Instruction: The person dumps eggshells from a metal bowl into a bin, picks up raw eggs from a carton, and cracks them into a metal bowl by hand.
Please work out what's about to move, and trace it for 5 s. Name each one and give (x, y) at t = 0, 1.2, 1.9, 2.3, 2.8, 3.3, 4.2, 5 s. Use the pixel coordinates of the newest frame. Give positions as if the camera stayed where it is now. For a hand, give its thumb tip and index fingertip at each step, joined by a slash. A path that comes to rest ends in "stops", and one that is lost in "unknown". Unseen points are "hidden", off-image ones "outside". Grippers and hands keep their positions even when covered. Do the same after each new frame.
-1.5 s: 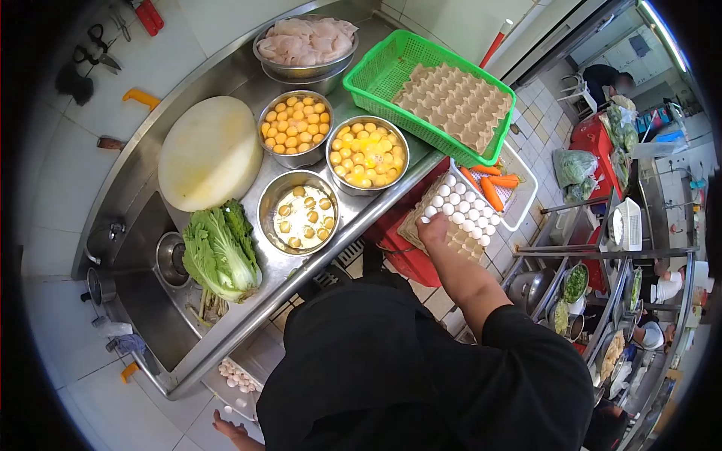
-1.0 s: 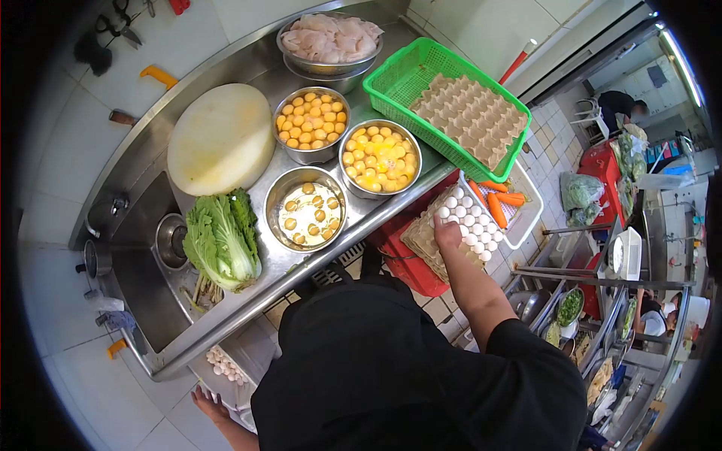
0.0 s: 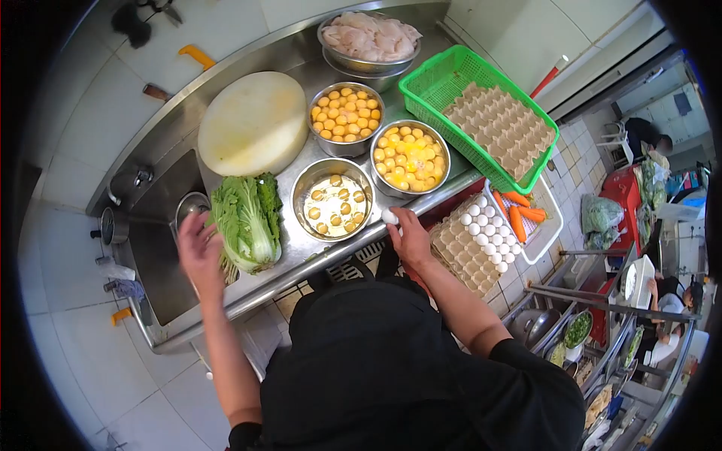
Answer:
white egg: (389, 216) (336, 192) (320, 207) (333, 205) (320, 206) (194, 313) hidden hidden
white egg: hidden (354, 212) (390, 207) (351, 201) (331, 195) (198, 306) hidden hidden
left hand: (217, 236)/(193, 212) (339, 204)/(332, 182) (327, 194)/(328, 190) (350, 213)/(352, 189) (336, 210)/(335, 183) (198, 317)/(189, 299) (192, 349)/(194, 350) (182, 351)/(172, 360)
right hand: (392, 225)/(394, 210) (341, 196)/(339, 180) (385, 212)/(390, 199) (359, 189)/(350, 196) (336, 191)/(333, 179) (441, 195)/(434, 189) (507, 253)/(515, 261) (528, 259)/(517, 256)

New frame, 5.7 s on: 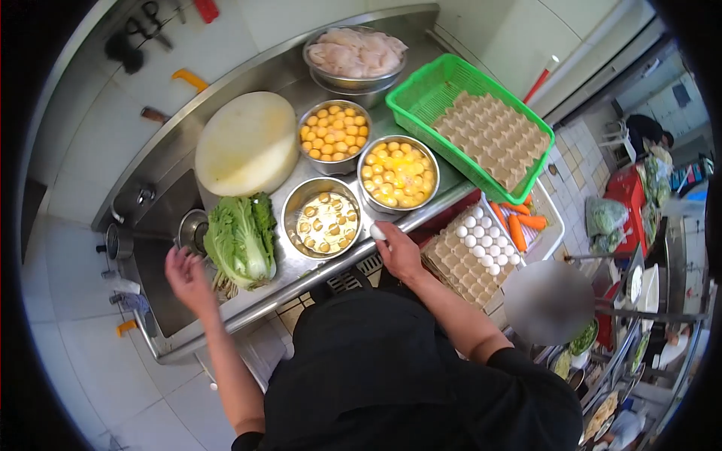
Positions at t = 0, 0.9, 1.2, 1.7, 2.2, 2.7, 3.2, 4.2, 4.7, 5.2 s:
white egg: (378, 231) (321, 216) (322, 208) (298, 224) (317, 225) (308, 226) (194, 362) hidden hidden hidden
white egg: hidden hidden (350, 234) (377, 233) (335, 218) (317, 217) (192, 349) hidden hidden hidden
left hand: (195, 259)/(173, 248) (317, 225)/(318, 203) (328, 219)/(319, 202) (298, 209)/(300, 209) (336, 230)/(335, 208) (324, 229)/(316, 205) (198, 351)/(188, 347) (201, 358)/(198, 363) (192, 344)/(182, 352) (190, 335)/(182, 339)
right hand: (380, 240)/(379, 222) (329, 220)/(327, 203) (338, 214)/(339, 200) (377, 236)/(380, 220) (345, 209)/(334, 214) (323, 215)/(323, 193) (410, 218)/(405, 217) (499, 258)/(510, 263) (500, 258)/(509, 260) (502, 258)/(509, 258)

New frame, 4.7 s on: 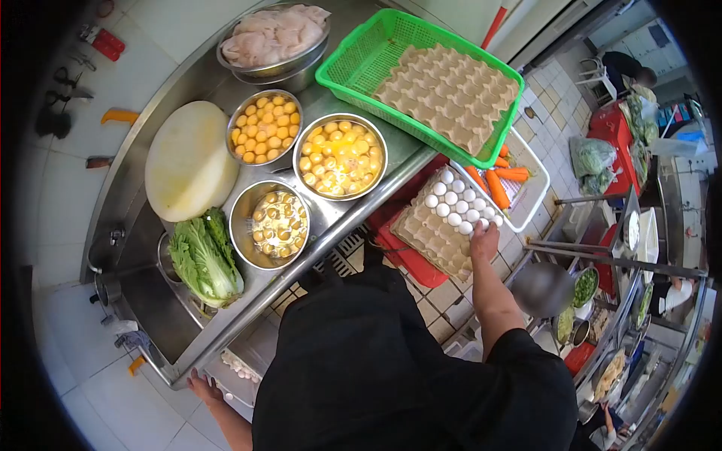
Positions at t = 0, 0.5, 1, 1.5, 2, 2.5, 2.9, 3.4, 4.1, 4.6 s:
white egg: (483, 223) (483, 225) (491, 218) (333, 227) (285, 228) (269, 226) (229, 227) (258, 238) (249, 246) (195, 387)
white egg: hidden hidden (488, 235) (414, 241) (306, 247) (286, 245) (321, 226) (283, 231) (253, 234) hidden
left hand: (192, 369)/(187, 377) (188, 361)/(184, 365) (157, 360)/(153, 361) (182, 247)/(164, 236) (283, 243)/(280, 215) (269, 240)/(261, 217) (221, 230)/(226, 219) (273, 239)/(269, 224) (261, 243)/(247, 221) (194, 381)/(188, 376)
right hand: (480, 223)/(490, 223) (481, 223)/(490, 221) (502, 220)/(489, 213) (337, 237)/(333, 220) (290, 226)/(281, 219) (270, 237)/(270, 209) (321, 237)/(316, 215) (289, 227)/(286, 221) (256, 236)/(255, 206) (451, 223)/(451, 222)

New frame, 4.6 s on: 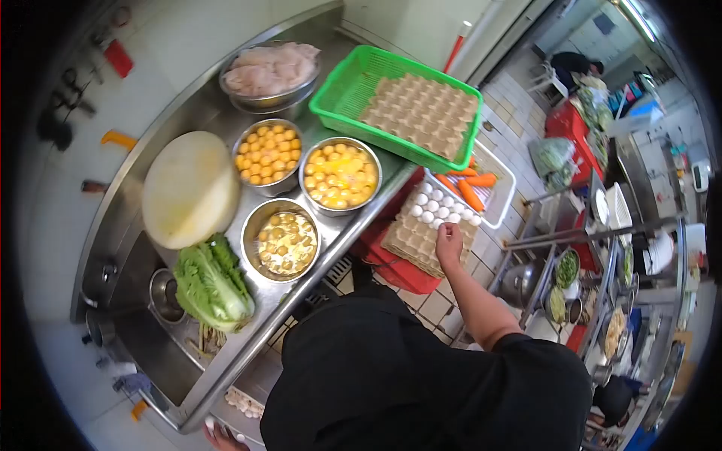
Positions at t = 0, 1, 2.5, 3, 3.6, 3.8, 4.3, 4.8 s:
white egg: hidden (466, 216) (284, 238) (251, 236) (276, 249) (282, 249) (267, 251) (207, 348)
white egg: hidden hidden (315, 252) (323, 237) (322, 235) (295, 236) (274, 239) (206, 330)
left hand: (208, 415)/(200, 412) (201, 433)/(202, 440) (280, 254)/(282, 228) (249, 242)/(248, 229) (293, 246)/(286, 232) (299, 249)/(291, 223) (276, 252)/(269, 231) (218, 334)/(200, 325)
right hand: (438, 224)/(437, 224) (458, 213)/(464, 220) (289, 239)/(283, 232) (323, 224)/(315, 222) (326, 229)/(322, 226) (301, 222)/(293, 232) (279, 236)/(275, 222) (313, 224)/(308, 223)

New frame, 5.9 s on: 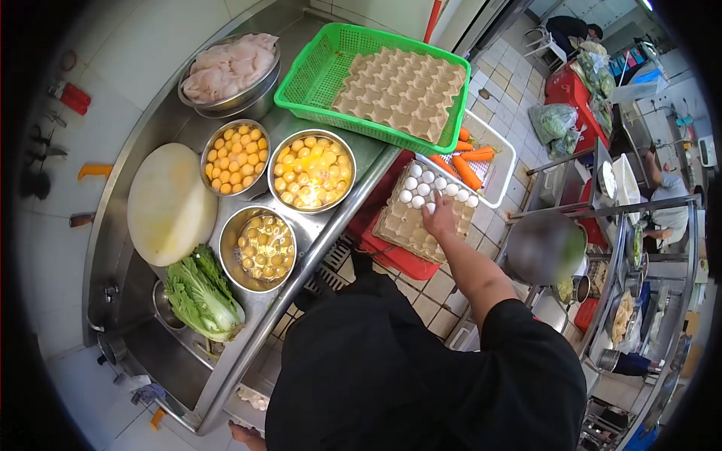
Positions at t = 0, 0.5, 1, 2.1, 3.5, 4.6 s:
white egg: (431, 197) (435, 195) (440, 183) (324, 238) (257, 255) (248, 263)
white egg: (430, 209) (430, 203) (435, 195) hidden hidden (299, 235)
left hand: (228, 417)/(230, 421) (211, 405)/(211, 412) (204, 409)/(205, 409) (146, 321)/(136, 312) (254, 263)/(252, 245) (261, 256)/(254, 245)
right hand: (427, 206)/(440, 193) (424, 205)/(440, 187) (431, 199)/(443, 186) (326, 247)/(323, 229) (262, 264)/(250, 246) (298, 241)/(297, 229)

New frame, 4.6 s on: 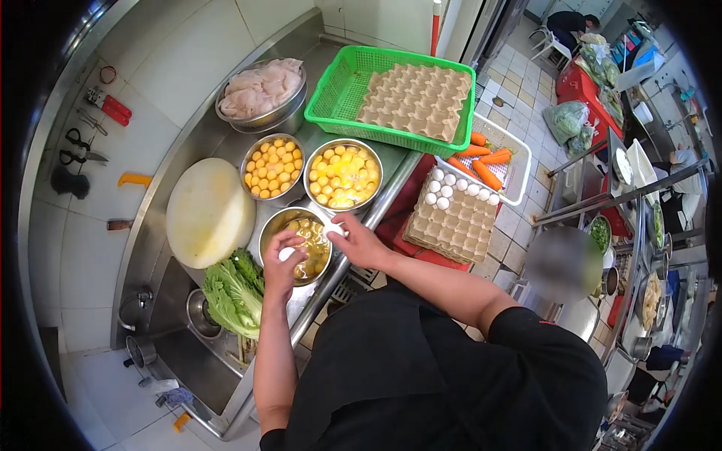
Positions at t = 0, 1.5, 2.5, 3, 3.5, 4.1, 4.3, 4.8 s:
white egg: (287, 255) (253, 399) hidden hidden hidden hidden hidden hidden
white egg: (334, 230) (247, 388) hidden hidden hidden hidden hidden hidden
white egg: (442, 203) (441, 201) (447, 193) (356, 231) (297, 236) (299, 235) (299, 232) hidden
white egg: (447, 191) (447, 191) hidden hidden hidden hidden hidden (357, 234)
left hand: (299, 247)/(293, 238) (249, 394)/(238, 382) (225, 424)/(220, 426) (208, 297)/(186, 286) (293, 242)/(290, 223) (296, 244)/(294, 230) (301, 239)/(293, 221) (312, 233)/(306, 216)
right hand: (333, 234)/(332, 225) (435, 207)/(442, 197) (442, 194)/(452, 193) (356, 242)/(353, 223) (291, 229)/(289, 238) (293, 236)/(297, 232) (293, 241)/(298, 234) (349, 244)/(352, 230)

